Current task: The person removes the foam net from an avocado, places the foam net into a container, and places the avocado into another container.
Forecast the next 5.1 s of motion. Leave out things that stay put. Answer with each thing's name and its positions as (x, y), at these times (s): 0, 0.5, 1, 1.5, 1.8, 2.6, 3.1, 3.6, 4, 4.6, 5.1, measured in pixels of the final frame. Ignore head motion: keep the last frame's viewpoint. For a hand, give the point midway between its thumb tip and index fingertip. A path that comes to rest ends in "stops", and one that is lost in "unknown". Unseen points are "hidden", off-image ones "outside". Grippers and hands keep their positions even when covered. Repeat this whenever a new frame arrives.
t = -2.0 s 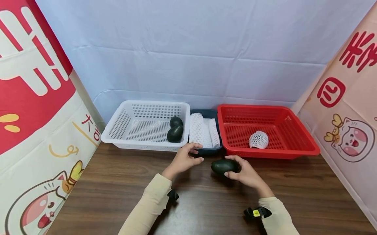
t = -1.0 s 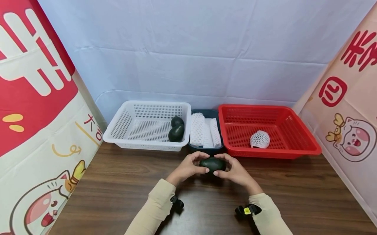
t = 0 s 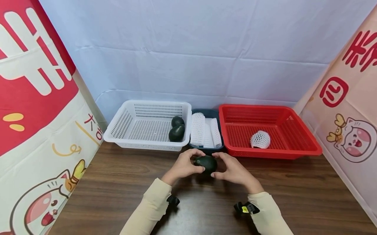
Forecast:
dark green avocado: (206, 164) (196, 159) (188, 151) (176, 138) (167, 134) (158, 130) (162, 136) stops
left hand: (209, 162) (200, 157) (192, 150) (179, 137) (170, 132) (163, 129) (162, 130) (165, 131) (175, 136) (188, 143) (196, 146)
right hand: (216, 164) (215, 164) (209, 162) (204, 159) (200, 159) (194, 160) (193, 160) (195, 160) (199, 161) (207, 158) (213, 152)

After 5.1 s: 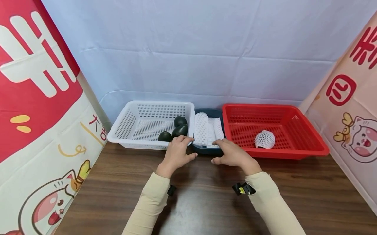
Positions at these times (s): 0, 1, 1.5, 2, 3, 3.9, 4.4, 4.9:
left hand: (199, 147) (215, 152) (221, 153) (227, 153) (234, 151) (237, 152) (237, 152) (236, 148)
right hand: (216, 153) (233, 142) (245, 138) (251, 138) unknown

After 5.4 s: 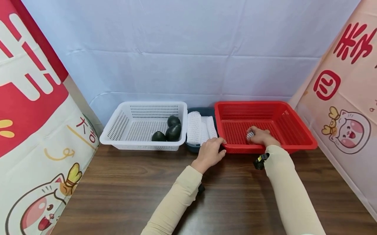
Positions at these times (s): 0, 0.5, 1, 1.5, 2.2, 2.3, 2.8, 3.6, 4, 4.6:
dark green avocado: (252, 136) (255, 130) (254, 127) (254, 128) (249, 131) (248, 131) (242, 136) (232, 144) (223, 149) (217, 156)
white foam net sleeve: (250, 135) (254, 128) (253, 125) (252, 126) (247, 129) (247, 129) (241, 135) (230, 143) (222, 148) (215, 156)
left hand: (229, 147) (226, 143) (221, 138) (218, 142) (210, 145) (209, 145) (206, 148) (204, 150) (203, 152) (203, 155)
right hand: (252, 136) (254, 129) (253, 126) (252, 127) (248, 134) (248, 134) (245, 134) (238, 143) (230, 148) (223, 155)

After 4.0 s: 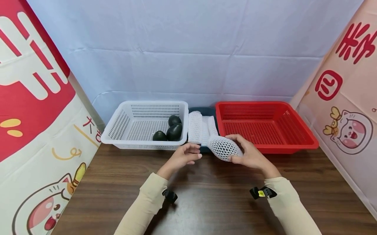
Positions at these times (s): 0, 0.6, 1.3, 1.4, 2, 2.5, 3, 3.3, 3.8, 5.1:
dark green avocado: (225, 149) (218, 156) (213, 164) (213, 166) (211, 168) stops
white foam net sleeve: (224, 148) (217, 156) (213, 163) (212, 165) (210, 168) stops
left hand: (205, 152) (204, 155) (202, 156) (202, 156) (203, 162) (201, 164) (201, 164) (201, 164) (200, 164) (205, 168)
right hand: (232, 148) (224, 155) (220, 163) (220, 164) (218, 166) (216, 165) unknown

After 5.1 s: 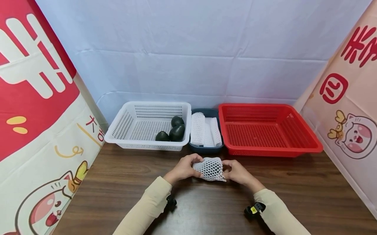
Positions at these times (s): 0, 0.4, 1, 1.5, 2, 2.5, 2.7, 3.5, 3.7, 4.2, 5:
white foam net sleeve: (210, 169) (210, 169) (209, 170) (211, 170) (207, 171) (207, 172) (207, 171) (209, 170) (210, 171) (209, 172) (202, 173)
left hand: (207, 169) (208, 168) (207, 169) (204, 169) (200, 169) (199, 170) (200, 170) (212, 170) (213, 171) (213, 171) (206, 170)

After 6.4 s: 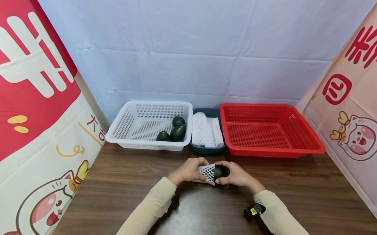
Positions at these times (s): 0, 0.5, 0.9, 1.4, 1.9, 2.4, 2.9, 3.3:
dark green avocado: (218, 173) (218, 172) (218, 172) (220, 170) (222, 171) (224, 171) (226, 170) (230, 168)
white foam net sleeve: (206, 174) (206, 173) (206, 173) (197, 170) (193, 169) (194, 168) (199, 162) (202, 156)
left hand: (212, 174) (212, 174) (212, 174) (203, 168) (197, 166) (200, 161) (202, 156) (206, 149)
right hand: (219, 172) (219, 172) (219, 172) (226, 169) (228, 169) (230, 169) (232, 167) (236, 166)

